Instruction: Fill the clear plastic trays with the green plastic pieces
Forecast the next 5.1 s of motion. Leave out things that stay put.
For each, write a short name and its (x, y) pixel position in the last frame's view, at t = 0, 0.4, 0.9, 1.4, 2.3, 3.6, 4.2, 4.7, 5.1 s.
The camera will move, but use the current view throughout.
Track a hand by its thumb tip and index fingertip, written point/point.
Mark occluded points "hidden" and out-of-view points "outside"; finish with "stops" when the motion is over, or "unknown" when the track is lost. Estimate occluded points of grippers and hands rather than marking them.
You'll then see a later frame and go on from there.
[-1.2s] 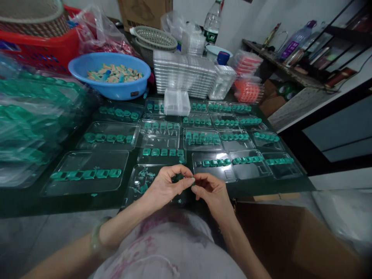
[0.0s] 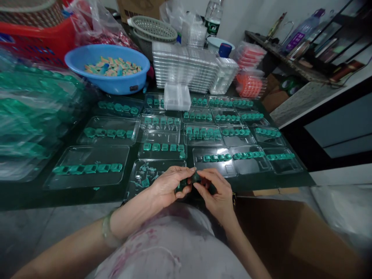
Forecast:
handful of green plastic pieces: (182, 184) (182, 185) (156, 171) (131, 166) hidden (137, 178) (105, 175) (99, 170) (95, 168)
green plastic piece: (195, 177) (196, 179) (200, 158) (198, 158) hidden hidden hidden hidden hidden
green plastic piece: hidden hidden hidden hidden (163, 162) (149, 160) (139, 123) (136, 124) (133, 127)
left hand: (197, 170)/(194, 177) (197, 171)/(194, 179) (165, 155)/(174, 156) (137, 151)/(145, 150) (158, 159)/(159, 164) (146, 157)/(149, 162) (110, 155)/(120, 155) (103, 155)/(113, 153) (99, 153)/(109, 151)
right hand: (198, 184)/(197, 174) (201, 185)/(199, 182) (202, 159)/(200, 157) (196, 159)/(195, 154) (166, 160)/(165, 160) (157, 164)/(148, 156) (142, 124)/(143, 122) (138, 127)/(138, 126) (137, 129)/(140, 132)

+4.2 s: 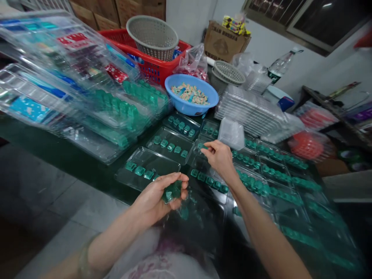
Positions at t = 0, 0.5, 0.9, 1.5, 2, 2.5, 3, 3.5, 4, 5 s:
handful of green plastic pieces: (172, 191) (167, 183) (166, 180) (175, 174) (180, 180) (179, 195) (183, 193) (183, 187) (180, 185) (182, 178)
green plastic piece: (202, 147) (196, 145) (191, 147) (197, 151) stops
green plastic piece: hidden hidden hidden hidden hidden (194, 185) (196, 182) (207, 167) (207, 150) (205, 153)
left hand: (181, 174)/(187, 178) (175, 170)/(181, 172) (173, 167)/(180, 169) (173, 158)/(184, 160) (183, 164)/(191, 165) (196, 180)/(197, 186) (196, 177)/(195, 180) (195, 174)/(198, 178) (189, 175)/(193, 175) (183, 163)/(194, 165)
right hand: (204, 149)/(204, 147) (197, 149)/(196, 147) (195, 150)/(194, 152) (202, 158)/(198, 149) (194, 181)/(194, 182) (199, 184)/(199, 188) (201, 188)/(201, 179) (208, 169)/(207, 164) (208, 153)/(206, 149) (207, 156)/(204, 147)

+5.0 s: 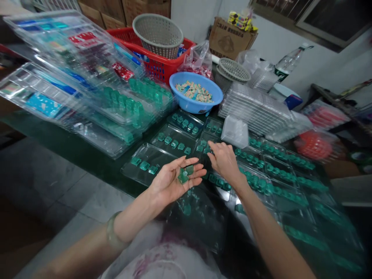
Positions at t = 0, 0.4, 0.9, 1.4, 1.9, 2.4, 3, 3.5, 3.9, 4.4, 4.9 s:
handful of green plastic pieces: (185, 174) (189, 181) (187, 185) (187, 182) (189, 185) (181, 182) (178, 176) (185, 173) hidden hidden hidden
green plastic piece: hidden hidden (202, 175) (203, 172) (203, 173) (218, 154) (212, 154) stops
green plastic piece: hidden hidden hidden hidden hidden hidden hidden hidden (198, 178) (198, 184) (206, 182)
left hand: (186, 159)/(197, 161) (191, 161)/(200, 165) (200, 173)/(202, 177) (197, 168)/(198, 171) (202, 168)/(201, 175) (194, 169)/(196, 171) (186, 159)/(193, 162) (180, 152)/(193, 158) (200, 173)/(201, 174) (201, 172)/(196, 179) (202, 175)/(205, 172)
right hand: (210, 153)/(207, 144) (198, 178)/(193, 175) (205, 180)/(203, 176) (211, 171)/(209, 166) (206, 179)/(203, 174) (218, 154)/(216, 152) (215, 154)/(213, 155) (190, 180)/(194, 176) (199, 180)/(199, 180) (200, 188)/(198, 189) (212, 185)/(211, 187)

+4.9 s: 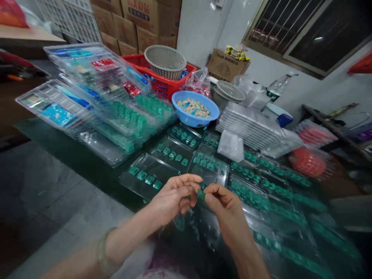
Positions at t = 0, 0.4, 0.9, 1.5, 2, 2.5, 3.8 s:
green plastic piece: (202, 193) (205, 195) (203, 193) (221, 169) (218, 170) (220, 170) hidden
left hand: (198, 186)/(202, 183) (204, 191)/(201, 196) (203, 183)/(201, 193) (197, 182)/(203, 184) (185, 168)/(200, 172) (194, 179)/(208, 186) (141, 156)/(146, 150)
right hand: (207, 196)/(206, 199) (209, 190)/(208, 197) (206, 200)/(204, 187) (221, 169)/(220, 166) (220, 171)/(218, 167) (199, 202)/(196, 203) outside

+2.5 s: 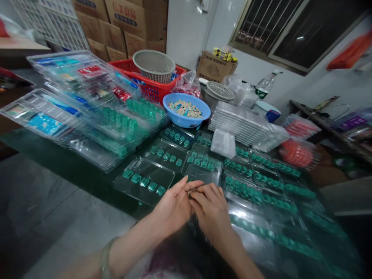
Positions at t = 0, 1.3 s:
left hand: (187, 177)/(200, 183) (133, 159)/(137, 153)
right hand: (193, 199)/(190, 200) outside

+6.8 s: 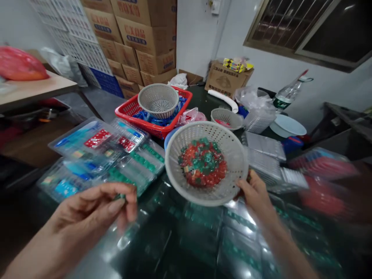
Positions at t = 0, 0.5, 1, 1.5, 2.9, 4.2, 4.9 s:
grey perforated basket of red and green pieces: (206, 163) (189, 221) (192, 257) (198, 269) outside outside outside
green plastic piece: hidden hidden hidden (227, 244) (222, 257) hidden hidden
left hand: (123, 201)/(129, 190) (201, 250)/(200, 251) (206, 193)/(209, 193) (229, 253)/(231, 232) (222, 260)/(218, 255) outside/(197, 272) (217, 240)/(222, 234)
right hand: (237, 179)/(237, 174) (236, 243)/(238, 242) outside outside outside outside outside

